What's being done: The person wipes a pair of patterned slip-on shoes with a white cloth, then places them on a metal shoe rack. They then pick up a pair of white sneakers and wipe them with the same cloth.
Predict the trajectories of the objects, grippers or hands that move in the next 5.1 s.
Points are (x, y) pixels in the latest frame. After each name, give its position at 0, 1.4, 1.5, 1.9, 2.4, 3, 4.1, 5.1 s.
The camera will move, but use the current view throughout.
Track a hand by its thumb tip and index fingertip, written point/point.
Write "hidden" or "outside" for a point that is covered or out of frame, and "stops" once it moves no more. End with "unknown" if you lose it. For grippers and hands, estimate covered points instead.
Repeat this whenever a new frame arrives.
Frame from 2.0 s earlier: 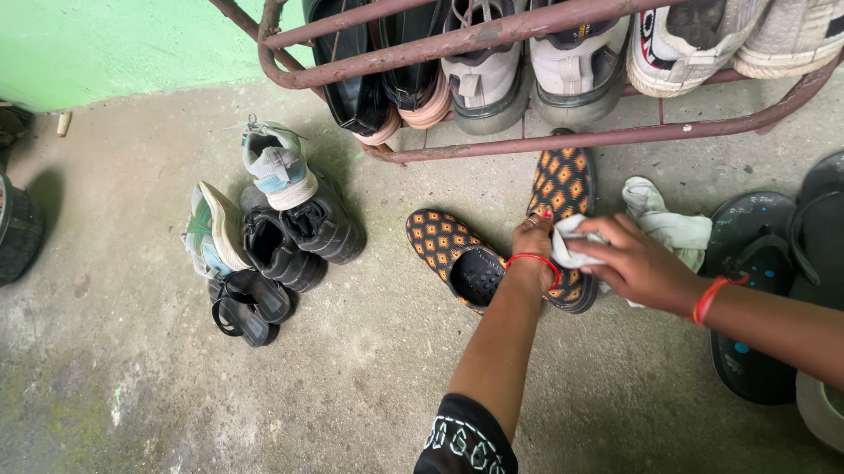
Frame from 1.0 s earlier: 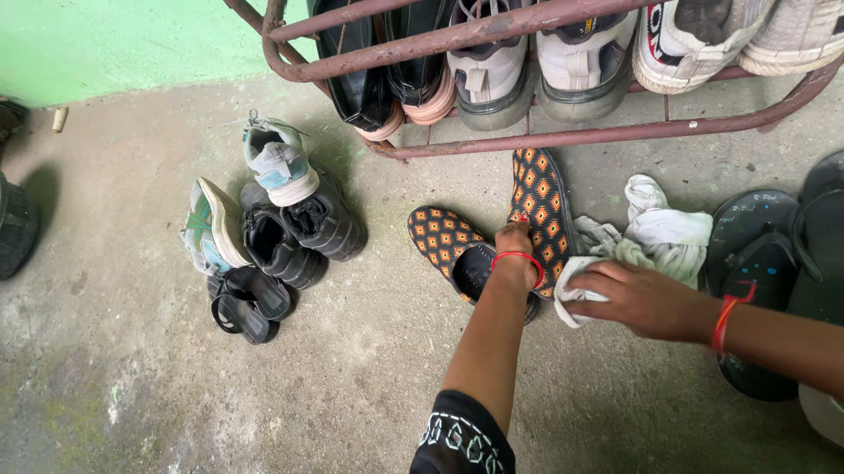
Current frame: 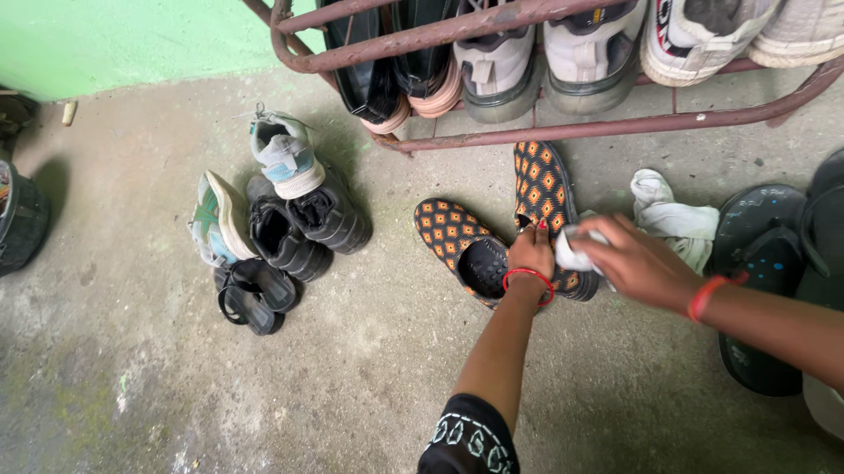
black and orange patterned slip-on shoe: (550, 219) (554, 218) (555, 218) (559, 214) (581, 226) (582, 213) (581, 205) (561, 196)
white cloth: (649, 232) (642, 244) (642, 244) (649, 234) (656, 227) (635, 215) (636, 221) (621, 240)
left hand: (539, 228)/(535, 228) (541, 225)/(538, 228) (545, 221)/(545, 231) (573, 242)/(565, 255) (570, 190)/(588, 201) (573, 171)/(588, 174) (553, 141)/(568, 151) (532, 147)/(552, 153)
right hand: (594, 261)/(573, 245) (604, 308)/(573, 291) (605, 310)/(575, 290) (608, 266)/(597, 239) (618, 184)/(607, 165) (607, 213)/(599, 179) (607, 171)/(596, 138) (619, 247)/(589, 243)

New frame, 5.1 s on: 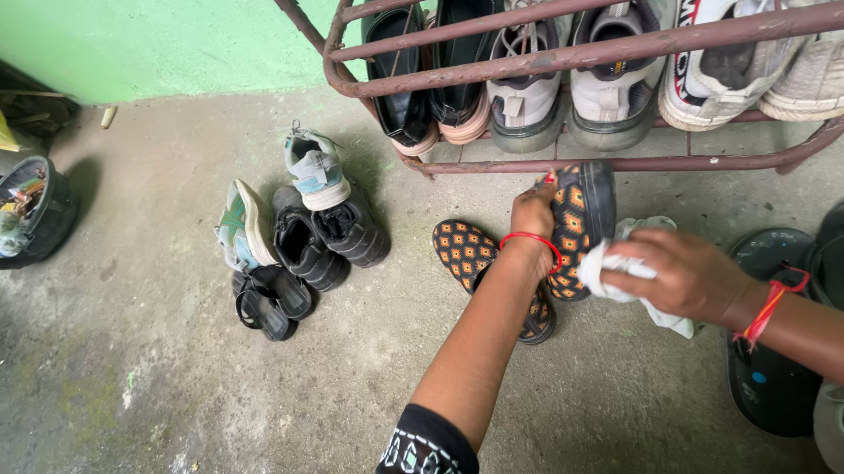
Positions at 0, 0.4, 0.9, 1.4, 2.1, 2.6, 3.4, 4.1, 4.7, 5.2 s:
black and orange patterned slip-on shoe: (578, 229) (585, 241) (586, 233) (580, 245) (576, 290) (582, 303) stops
white cloth: (636, 274) (636, 258) (642, 257) (632, 260) (622, 284) stops
left hand: (552, 180)/(571, 188) (568, 181)/(582, 188) (571, 214)/(585, 213) (561, 203)/(574, 214) (551, 223)/(556, 230) (552, 250)/(562, 261) (530, 239)/(565, 269) (529, 237)/(568, 272) (531, 240)/(566, 274) (537, 241)/(566, 271)
right hand: (634, 281)/(605, 275) (612, 227)/(588, 201) (623, 211)/(604, 182) (610, 232)/(587, 209) (614, 254)/(593, 228) (585, 260)/(578, 233) (602, 275)/(586, 260) (607, 271)/(592, 247) (610, 255)/(601, 229) (600, 290)/(587, 263)

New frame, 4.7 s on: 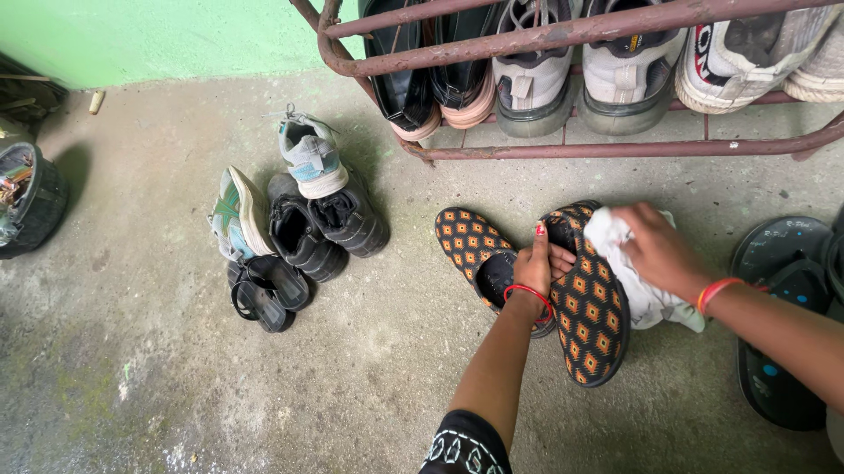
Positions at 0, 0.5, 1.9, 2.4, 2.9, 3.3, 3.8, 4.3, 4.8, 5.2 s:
black and orange patterned slip-on shoe: (587, 291) (588, 291) (567, 270) stops
white cloth: (637, 274) (634, 271) (638, 274) (625, 272) (628, 270) (623, 264) (619, 270) (624, 268) (618, 266) (626, 275)
left hand: (536, 225)/(571, 260) (542, 227)/(571, 257) (543, 229)/(543, 238) stops
right hand: (618, 241)/(609, 214) (608, 277)/(594, 248) (625, 311)/(601, 286) (584, 236)/(570, 216) (608, 282)/(589, 259) (580, 244)/(568, 219) (590, 254)/(574, 233) (601, 278)/(583, 254) (580, 241)/(566, 219) (606, 280)/(583, 263)

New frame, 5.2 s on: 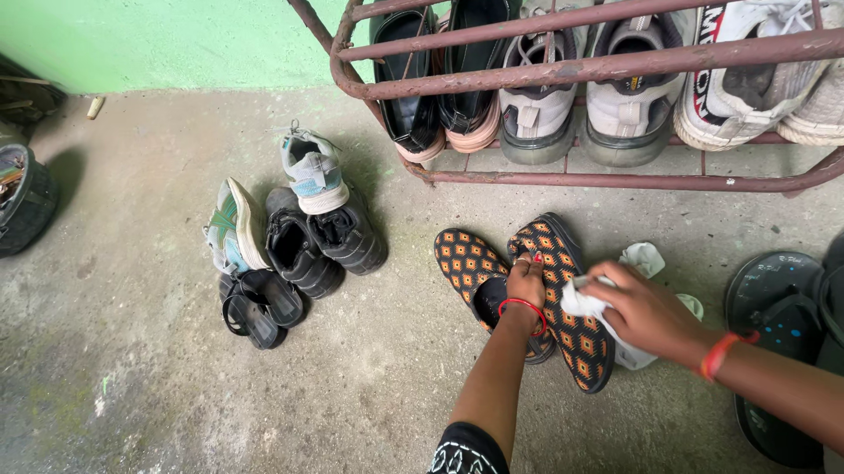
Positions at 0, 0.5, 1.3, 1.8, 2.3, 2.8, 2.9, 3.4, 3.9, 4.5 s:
black and orange patterned slip-on shoe: (567, 300) (569, 302) (576, 299) (569, 282) (568, 279) (570, 276) (568, 274) (565, 279) (576, 275) (576, 269)
white cloth: (622, 305) (618, 305) (626, 305) (624, 284) (615, 290) (622, 295) (624, 294) (634, 297) (647, 290) (644, 283)
left hand: (538, 255)/(539, 269) (539, 257)/(539, 270) (549, 251)/(546, 254) (546, 230)/(544, 233) (554, 227)/(553, 235) (564, 219)/(560, 227) (562, 214)/(559, 227) (565, 223)/(550, 235) (567, 228)/(552, 244) (567, 246)/(548, 257)
right hand: (602, 310)/(580, 292) (591, 286)/(573, 262) (581, 260)/(576, 235) (588, 266)/(579, 239) (588, 265)/(583, 234) (597, 251)/(590, 223) (598, 252)/(591, 224) (601, 248)/(595, 224) (618, 235)/(611, 210) (610, 230)/(606, 205)

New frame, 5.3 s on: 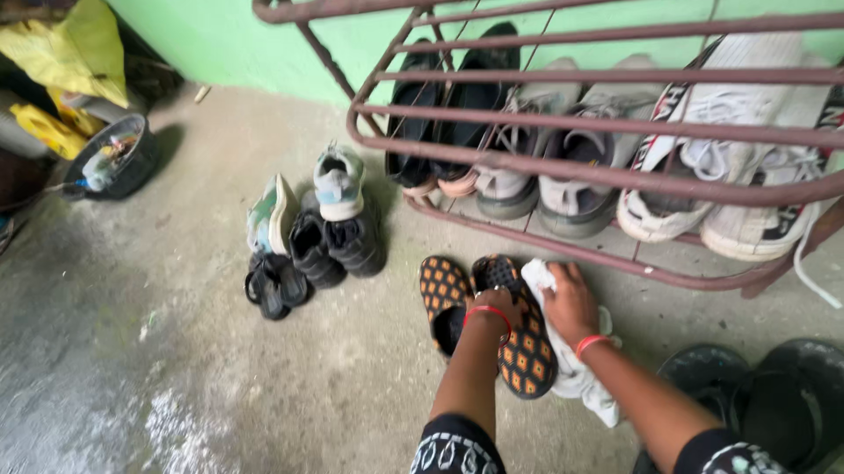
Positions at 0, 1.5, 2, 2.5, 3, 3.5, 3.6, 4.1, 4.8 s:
black and orange patterned slip-on shoe: (517, 327) (538, 330) (532, 328) (537, 323) (537, 328) (537, 329) (539, 329) (523, 305) (521, 307)
white cloth: (564, 348) (581, 353) (572, 363) (580, 370) (577, 367) (581, 367) (582, 368) (570, 364) (571, 361)
left hand: (525, 306)/(506, 302) (528, 289)/(532, 290) (526, 290)/(529, 293) (540, 285)/(536, 289) (537, 290)/(535, 293) (539, 292)/(535, 294) (537, 293)/(535, 294) (510, 269)/(504, 280) (505, 267)/(506, 278)
right hand: (544, 287)/(548, 264) (556, 315)/(552, 289) (557, 341)/(527, 330) (583, 367)/(550, 356) (564, 365)/(530, 350) (564, 335)/(538, 320) (564, 342)/(541, 328) (585, 343)/(561, 320) (542, 362)/(570, 313)

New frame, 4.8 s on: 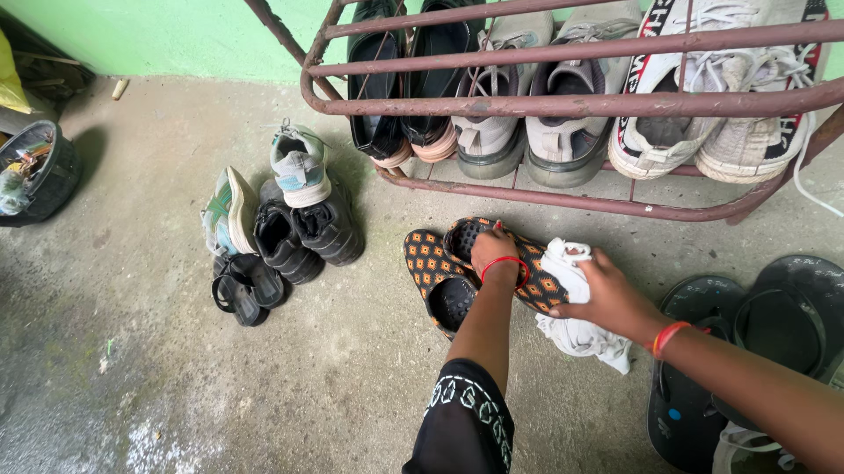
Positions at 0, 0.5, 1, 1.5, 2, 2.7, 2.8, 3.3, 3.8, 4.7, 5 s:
black and orange patterned slip-on shoe: (517, 265) (520, 257) (522, 264) (535, 256) (546, 256) (548, 248) (550, 247) (552, 253) stops
white cloth: (578, 309) (579, 306) (578, 311) (592, 308) (602, 304) (609, 293) stops
left hand: (497, 226)/(498, 237) (493, 227)/(495, 240) (508, 224)/(507, 240) (528, 242)/(515, 255) (546, 255)/(533, 254) (549, 246)/(538, 244) (550, 248)/(540, 244) (559, 252)/(551, 255) (557, 240)/(551, 254) (562, 246)/(554, 254) (564, 246)/(555, 256)
right hand: (550, 315)/(572, 263) (591, 305)/(553, 286) (577, 320)/(580, 276) (589, 300)/(598, 262) (607, 285)/(619, 250) (608, 264)/(640, 234) (609, 262)/(641, 232) (616, 261)/(650, 226) (610, 255)/(649, 226) (611, 259)/(651, 231) (613, 262)/(653, 230)

